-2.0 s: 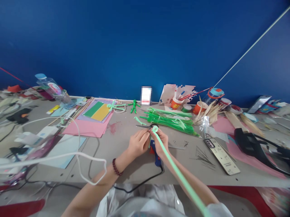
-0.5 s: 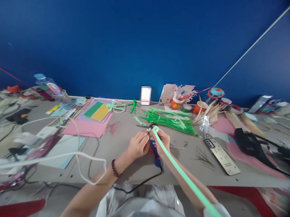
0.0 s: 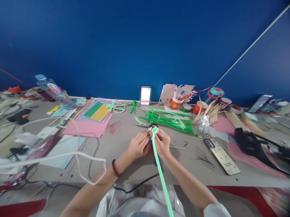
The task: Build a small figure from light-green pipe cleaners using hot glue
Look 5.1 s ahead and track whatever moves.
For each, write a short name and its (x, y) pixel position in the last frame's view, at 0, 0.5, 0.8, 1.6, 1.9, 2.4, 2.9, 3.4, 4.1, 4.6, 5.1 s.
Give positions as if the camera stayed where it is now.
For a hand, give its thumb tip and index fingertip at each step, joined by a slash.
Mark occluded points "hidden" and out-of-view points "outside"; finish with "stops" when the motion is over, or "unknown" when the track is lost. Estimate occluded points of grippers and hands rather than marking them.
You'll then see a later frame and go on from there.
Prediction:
light-green pipe cleaner figure with long tail: (155, 131) (153, 132) (152, 130) (147, 129) stops
left hand: (149, 143)/(154, 136) (148, 140)/(153, 136) (148, 137)/(150, 131) (148, 129)/(145, 135) (149, 130)/(148, 132) (149, 130)/(148, 133) (148, 130)/(147, 133) (148, 132)/(149, 133) (148, 131)/(147, 132) (149, 131)/(146, 131) (143, 131)/(144, 129)
right hand: (152, 133)/(149, 133) (151, 133)/(148, 134) (152, 132)/(151, 135) (150, 130)/(151, 129) (150, 129)/(150, 128) (151, 128)/(151, 130) (154, 127)/(152, 123) (152, 129)/(150, 131) (152, 129)/(149, 129) (153, 129)/(149, 129) (153, 130)/(151, 126)

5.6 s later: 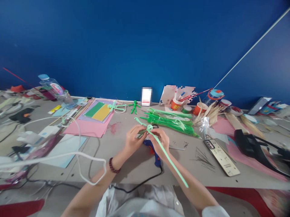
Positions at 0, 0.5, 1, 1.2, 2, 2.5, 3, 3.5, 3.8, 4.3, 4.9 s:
light-green pipe cleaner figure with long tail: (149, 129) (148, 128) (149, 128) (149, 129) (149, 129) (149, 129) (148, 129) (148, 129) (148, 129) (148, 130) (144, 125)

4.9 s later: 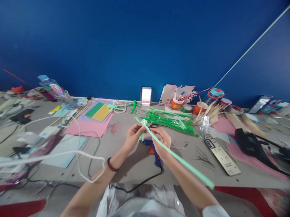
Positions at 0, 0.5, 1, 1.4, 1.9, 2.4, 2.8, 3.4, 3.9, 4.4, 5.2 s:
light-green pipe cleaner figure with long tail: (144, 125) (143, 124) (151, 131) (141, 124) (140, 123) (143, 125) (144, 126) (146, 126) stops
blue hot glue gun: (154, 148) (154, 148) (155, 148) (162, 145) (178, 141) (170, 139) (167, 141) (162, 143) stops
left hand: (145, 127)/(145, 128) (142, 125)/(145, 127) (149, 133)/(150, 130) (142, 124)/(145, 127) (141, 124)/(141, 126) (144, 127)/(144, 131) (145, 127)/(144, 126) stops
right hand: (153, 133)/(150, 130) (146, 146)/(142, 147) (155, 153)/(162, 163) (163, 151)/(168, 162) (174, 147)/(173, 151) (166, 149)/(162, 143) (161, 145)/(159, 145) (156, 145)/(154, 147) stops

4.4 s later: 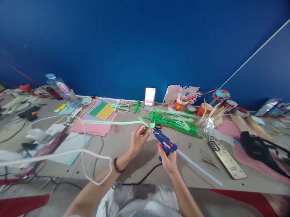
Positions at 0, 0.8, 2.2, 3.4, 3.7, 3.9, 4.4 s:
blue hot glue gun: (166, 144) (167, 144) (167, 143) (166, 144) (167, 144) (167, 143) (172, 142)
left hand: (151, 131)/(149, 130) (150, 129)/(150, 125) (150, 129)/(149, 127) (150, 131)/(150, 129) (150, 130)/(150, 128) (149, 130)/(149, 126) (144, 125)/(143, 121)
right hand: (159, 146)/(158, 147) (160, 146)/(158, 146) (160, 146)/(158, 147) (160, 146)/(158, 147) (161, 146)/(158, 147) (162, 146)/(159, 146) (165, 144)/(163, 145)

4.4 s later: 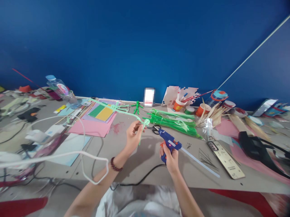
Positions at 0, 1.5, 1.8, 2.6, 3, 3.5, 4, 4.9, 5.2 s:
light-green pipe cleaner figure with long tail: (145, 124) (177, 131) (170, 127) (155, 126) (158, 128) stops
blue hot glue gun: (170, 142) hidden (80, 150) stops
left hand: (143, 125)/(142, 122) (176, 134)/(177, 130) (168, 128)/(168, 126) (155, 128)/(153, 127) (156, 130)/(155, 130) (155, 128)/(155, 130) (156, 130)/(155, 131) (157, 131)/(156, 133) (157, 131)/(157, 134)

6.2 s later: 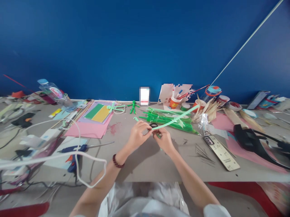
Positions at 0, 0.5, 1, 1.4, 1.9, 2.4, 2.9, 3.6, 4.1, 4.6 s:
light-green pipe cleaner figure with long tail: (154, 130) (148, 135) (149, 136) (152, 134) (157, 131) (160, 128) (159, 126) (156, 128) (155, 133) (151, 134)
left hand: (152, 131)/(153, 131) (149, 130)/(148, 130) (150, 130)/(150, 127) (149, 127)/(151, 125) (150, 128)/(151, 128) (150, 130)/(152, 130) (150, 131)/(153, 130) (150, 133)/(155, 132) (148, 131)/(153, 130) (147, 128)/(151, 129)
right hand: (155, 134)/(153, 134) (152, 139)/(150, 140) (152, 140)/(151, 140) (154, 137)/(154, 137) (158, 132)/(158, 133) (161, 127)/(159, 131) (160, 126)/(161, 129) (159, 129)/(159, 130) (157, 134)/(154, 133) (155, 136)/(153, 137)

